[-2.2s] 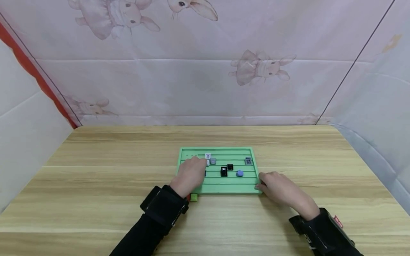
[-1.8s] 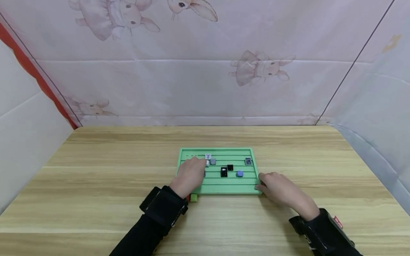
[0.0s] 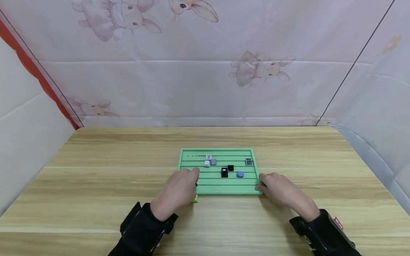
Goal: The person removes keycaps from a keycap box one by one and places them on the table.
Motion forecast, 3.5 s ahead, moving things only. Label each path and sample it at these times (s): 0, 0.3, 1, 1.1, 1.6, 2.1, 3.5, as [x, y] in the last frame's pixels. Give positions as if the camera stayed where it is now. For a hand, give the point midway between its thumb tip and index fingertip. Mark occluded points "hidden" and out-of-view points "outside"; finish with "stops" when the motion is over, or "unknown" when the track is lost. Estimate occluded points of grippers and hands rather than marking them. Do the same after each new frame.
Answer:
left hand: [188, 184] [188, 185] [188, 187] [189, 187] [189, 187] [193, 192] [204, 196]

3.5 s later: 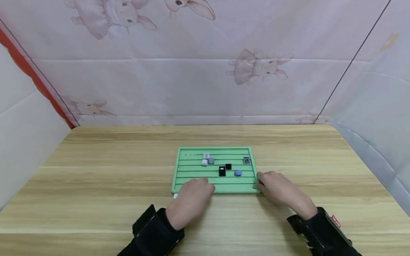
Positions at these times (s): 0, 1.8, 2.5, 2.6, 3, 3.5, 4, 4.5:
left hand: [202, 195] [201, 195] [198, 194] [197, 195] [194, 193] [185, 182] [177, 179] [175, 178]

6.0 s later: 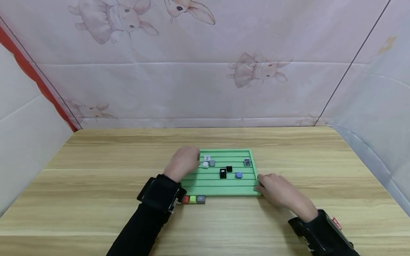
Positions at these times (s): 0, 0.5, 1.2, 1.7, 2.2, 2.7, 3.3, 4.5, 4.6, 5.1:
left hand: [196, 163] [201, 163] [202, 163] [202, 163] [203, 161] [202, 161] [201, 166] [207, 189] [209, 191] [215, 198]

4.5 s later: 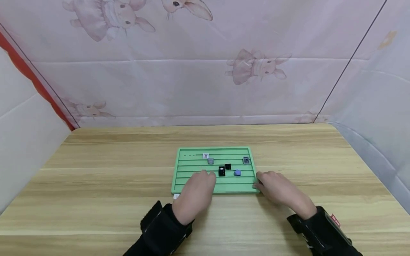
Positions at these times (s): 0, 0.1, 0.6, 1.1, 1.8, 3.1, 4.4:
left hand: [205, 187] [207, 189] [214, 196] [215, 199] [212, 195] [208, 192] [207, 193]

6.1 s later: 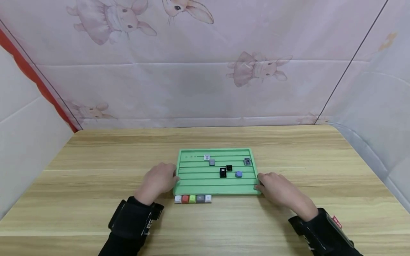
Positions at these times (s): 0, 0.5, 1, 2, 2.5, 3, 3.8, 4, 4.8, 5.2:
left hand: [174, 180] [180, 172] [192, 162] [207, 154] [208, 157] [206, 157] [205, 161] [205, 164] [198, 180] [195, 186]

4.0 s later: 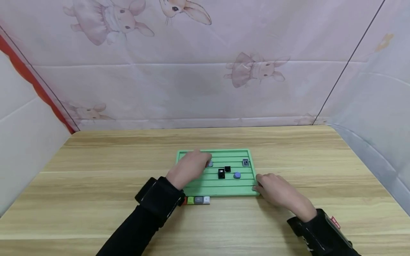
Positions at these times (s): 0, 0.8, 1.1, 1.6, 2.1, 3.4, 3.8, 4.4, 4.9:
left hand: [203, 165] [196, 181] [193, 187] [192, 191] [193, 191] [198, 198] [198, 198] [210, 196] [217, 199]

